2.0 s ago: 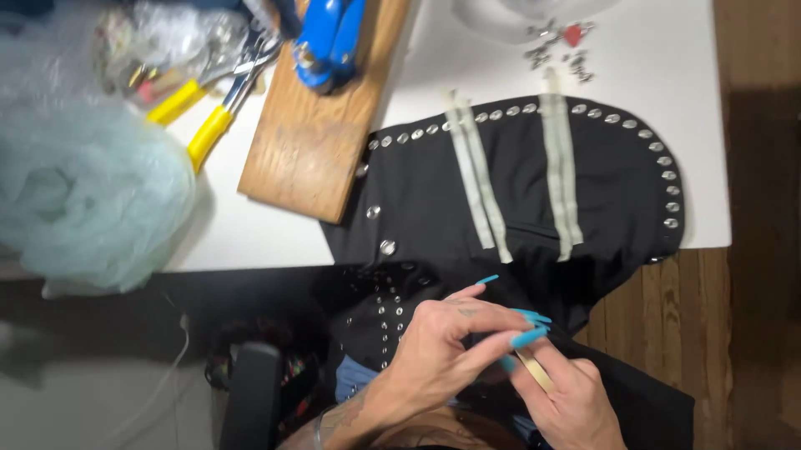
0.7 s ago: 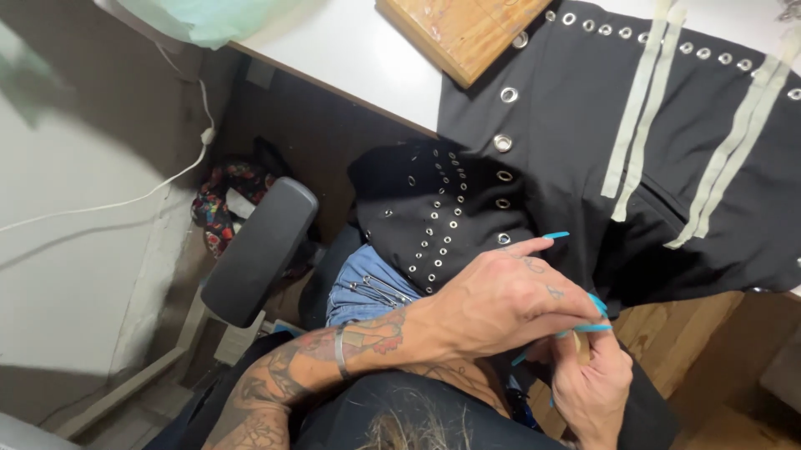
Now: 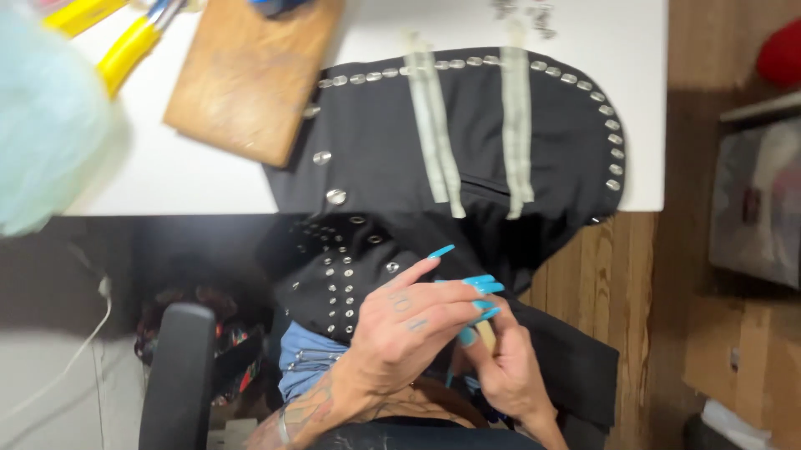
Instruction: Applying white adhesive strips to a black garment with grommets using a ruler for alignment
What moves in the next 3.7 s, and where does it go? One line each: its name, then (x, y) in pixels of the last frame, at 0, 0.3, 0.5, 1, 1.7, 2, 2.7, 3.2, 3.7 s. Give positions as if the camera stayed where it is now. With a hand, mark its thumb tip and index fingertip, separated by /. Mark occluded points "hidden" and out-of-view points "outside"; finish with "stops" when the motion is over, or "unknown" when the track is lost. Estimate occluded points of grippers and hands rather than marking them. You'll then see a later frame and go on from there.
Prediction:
roll of masking tape: (486, 335) (509, 316) (509, 297) (524, 296) (541, 279) (536, 283) (492, 312) (473, 366) (493, 277)
left hand: (467, 311)/(478, 307) (499, 310)/(505, 309) (499, 288)/(511, 279) (504, 300)/(526, 288) (525, 298)/(536, 291) (523, 307)/(521, 304) (471, 294)/(466, 290) (468, 289)/(470, 290) (473, 287)/(474, 283)
right hand: (462, 328)/(467, 295) (494, 329)/(483, 318) (501, 319)/(493, 312) (505, 319)/(501, 306) (511, 316)/(511, 303) (497, 319)/(504, 319) (507, 320)/(508, 300) (503, 383)/(448, 310) (493, 324)/(452, 331)

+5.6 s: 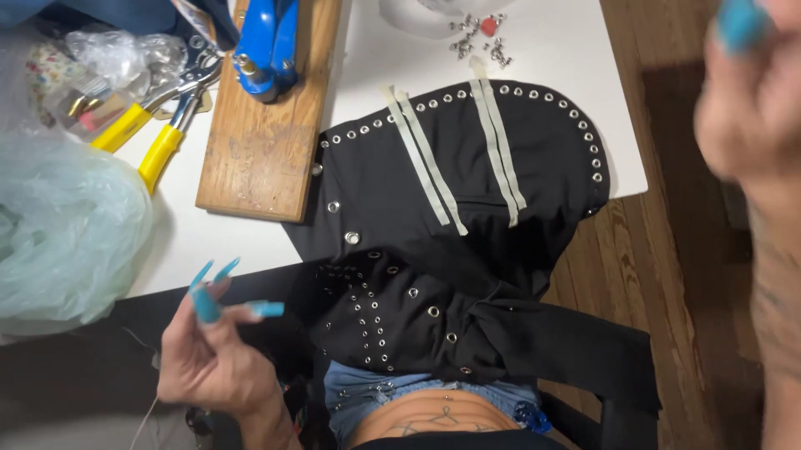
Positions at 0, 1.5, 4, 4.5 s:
blue grommet press on wooden base: (269, 100) (276, 87) (294, 83) (294, 83)
left hand: (207, 300)/(197, 284) (319, 206)/(214, 142) unknown
right hand: (760, 61)/outside (514, 258)/(485, 210) (536, 299)/(530, 242) (606, 325)/(588, 266)

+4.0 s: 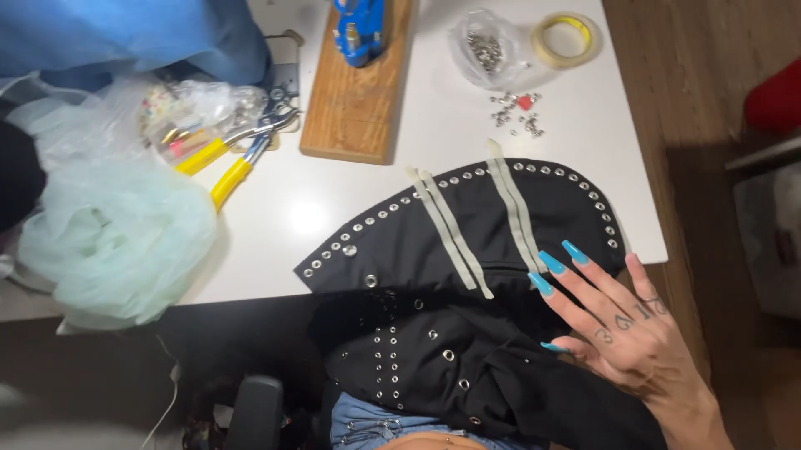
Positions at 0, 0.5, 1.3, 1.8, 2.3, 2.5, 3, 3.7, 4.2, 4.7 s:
black garment with grommets: (457, 300) (457, 300) (457, 300) (457, 300) (460, 293) (452, 289) (434, 317) (418, 346) (433, 288) (430, 244)
green triangular ruler: hidden hidden (671, 301) (593, 262) (573, 299) (568, 312) (561, 293) (564, 297) (556, 311) (553, 308)
right hand: (548, 343)/(545, 289) (612, 370)/(597, 315) (713, 341)/(712, 347) (667, 254)/(624, 209) (630, 294)/(609, 246) (629, 302)/(608, 252) (618, 278)/(601, 237) (623, 286)/(605, 244) (615, 295)/(598, 254) (607, 303)/(601, 262)

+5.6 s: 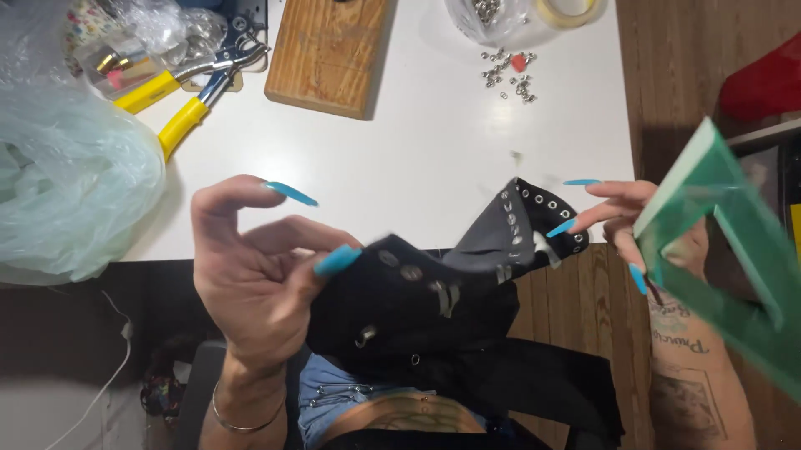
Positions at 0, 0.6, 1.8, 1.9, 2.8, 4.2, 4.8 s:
black garment with grommets: (432, 319) (433, 370) (374, 315) (375, 311) (417, 295) (395, 346) (393, 389)
green triangular ruler: (726, 244) (610, 170) (586, 181) stops
left hand: (339, 245)/(274, 203) (294, 254)/(227, 227) (214, 258)/(169, 258) (222, 241)/(172, 237) (457, 260)/(468, 205) (262, 305)/(241, 309) (357, 334)/(323, 268)
right hand: (668, 239)/(595, 189) (681, 194)/(673, 209) (420, 159)/(448, 153) (427, 163)/(451, 159) (494, 68)/(508, 72) (390, 251)/(389, 206) (379, 338)/(365, 315)

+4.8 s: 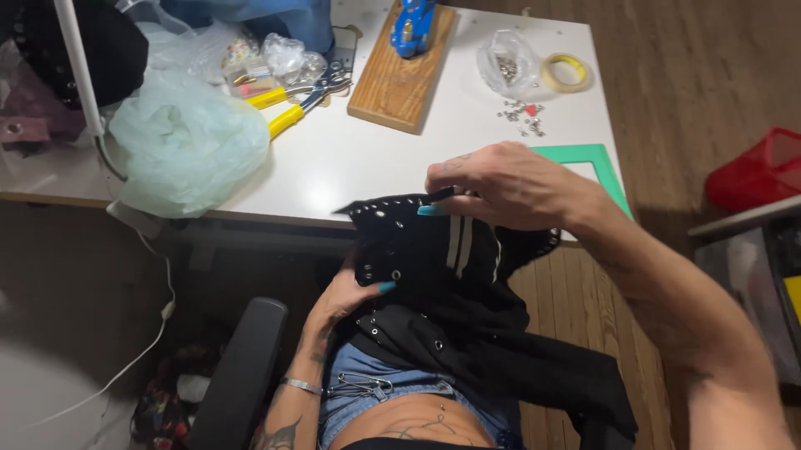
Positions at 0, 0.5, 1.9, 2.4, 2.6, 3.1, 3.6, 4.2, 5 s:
black garment with grommets: (438, 281) (470, 331) (418, 184) (401, 177) (392, 189) (379, 210) (378, 156) (361, 120) (378, 120)
left hand: (395, 285)/(369, 237) (224, 259)/(221, 257) (423, 212)/(433, 165) (398, 194)/(425, 151) (409, 202)/(430, 161) (326, 244)/(248, 221) (264, 71)/(265, 46) (421, 183)/(416, 149) (430, 224)/(441, 176)
right hand: (441, 206)/(430, 197) (768, 174)/outside (486, 191)/(497, 139) (474, 178)/(499, 134) (432, 172)/(429, 129) (430, 172)/(427, 128) (438, 166)/(446, 125) (438, 157)/(472, 115) (466, 168)/(470, 130)

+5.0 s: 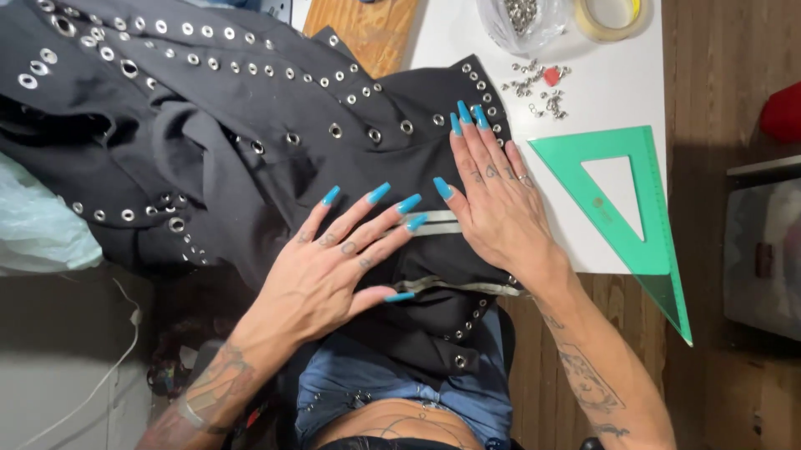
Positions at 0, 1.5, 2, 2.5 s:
green triangular ruler: (617, 202) (749, 222) (518, 258) (503, 253)
left hand: (395, 290)/(409, 223) (405, 288)/(397, 227) (460, 281)/(481, 253) (452, 287)/(469, 257)
right hand: (449, 191)/(456, 135) (799, 262)/(776, 286) (596, 211)/(649, 213) (567, 206)/(608, 208)

